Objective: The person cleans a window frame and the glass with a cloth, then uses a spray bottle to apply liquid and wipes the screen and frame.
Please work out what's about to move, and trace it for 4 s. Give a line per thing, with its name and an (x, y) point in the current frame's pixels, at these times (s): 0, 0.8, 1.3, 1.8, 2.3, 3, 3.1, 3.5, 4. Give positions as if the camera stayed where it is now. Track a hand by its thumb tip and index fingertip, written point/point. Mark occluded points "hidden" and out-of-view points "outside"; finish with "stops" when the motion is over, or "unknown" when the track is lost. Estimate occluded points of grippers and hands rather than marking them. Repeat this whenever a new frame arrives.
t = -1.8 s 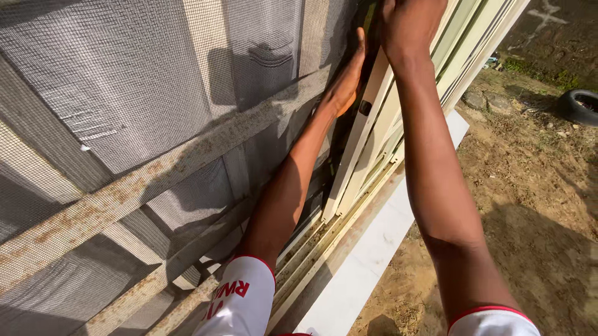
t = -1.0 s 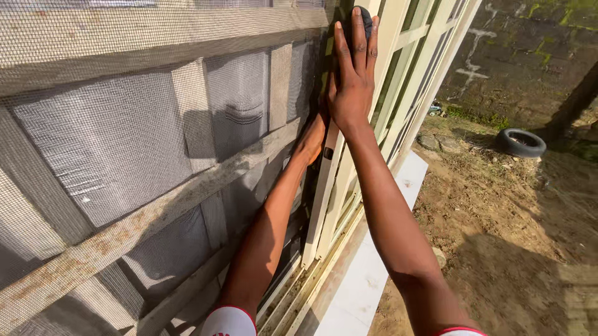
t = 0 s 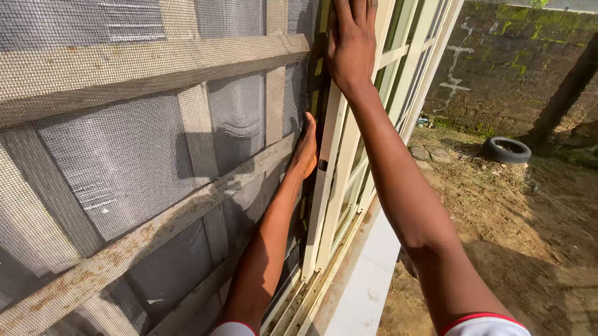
dark navy cloth: hidden hidden (338, 152) (340, 119) (347, 124) (338, 157) (341, 142) (332, 200) (334, 161)
left hand: (308, 117)/(309, 116) (307, 122)/(310, 118) (309, 136)/(310, 127) (303, 138)/(318, 132) (307, 146)/(313, 138) (314, 151)/(317, 142) (315, 151)/(316, 140) (321, 151)/(320, 138) (321, 150)/(324, 138)
right hand: (340, 33)/outside (335, 76)/(334, 48) (324, 165)/(319, 147) (317, 145)/(321, 126) (324, 146)/(322, 129) (327, 178)/(324, 159) (326, 167)/(324, 150) (323, 219)/(316, 199) (323, 182)/(322, 164)

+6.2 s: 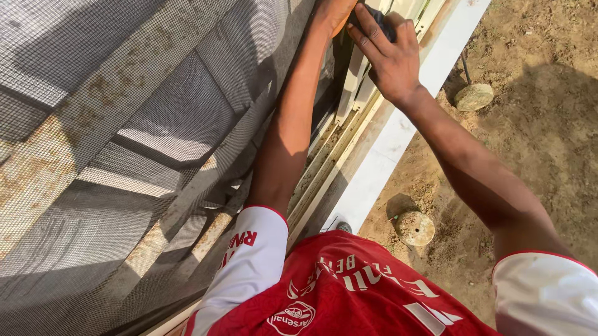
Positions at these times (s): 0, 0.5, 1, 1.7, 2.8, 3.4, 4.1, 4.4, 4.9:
dark navy cloth: (377, 23) (378, 45) (352, 103) (347, 75) (366, 96) (363, 89) (364, 97) (360, 100) (354, 107)
right hand: (373, 53)/(354, 29) (376, 75)/(353, 53) (361, 119)/(339, 104) (388, 91)/(389, 60) (397, 60)/(390, 46) (398, 59)/(388, 50) (372, 106)/(368, 101) (367, 108)/(362, 107) (359, 106)/(361, 105)

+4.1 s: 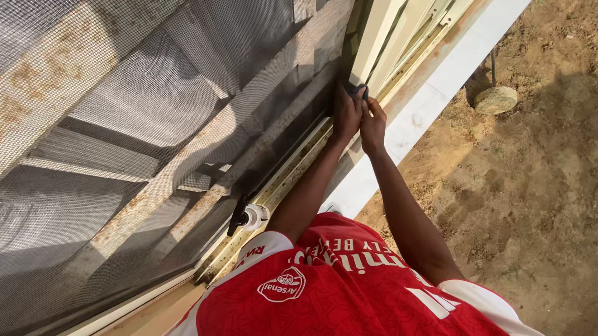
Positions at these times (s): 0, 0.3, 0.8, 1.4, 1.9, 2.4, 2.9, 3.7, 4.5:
dark navy cloth: (356, 92) (351, 95) (345, 102) (342, 110) (343, 108) (348, 109) (345, 114) (322, 155) (258, 250)
left hand: (363, 89)/(344, 79) (355, 98)/(339, 82) (338, 101)/(335, 95) (333, 106)/(332, 99) (340, 116)/(339, 105) (341, 116)/(339, 105) (344, 118)/(338, 106) (322, 175)/(321, 161) (264, 244)/(250, 218)
right hand: (363, 103)/(360, 97) (358, 104)/(354, 102) (350, 102)/(353, 101) (345, 108)/(351, 111) (347, 111)/(349, 111) (345, 112)/(352, 114) (346, 115)/(353, 117) (340, 141)/(321, 135) (260, 233)/(244, 226)

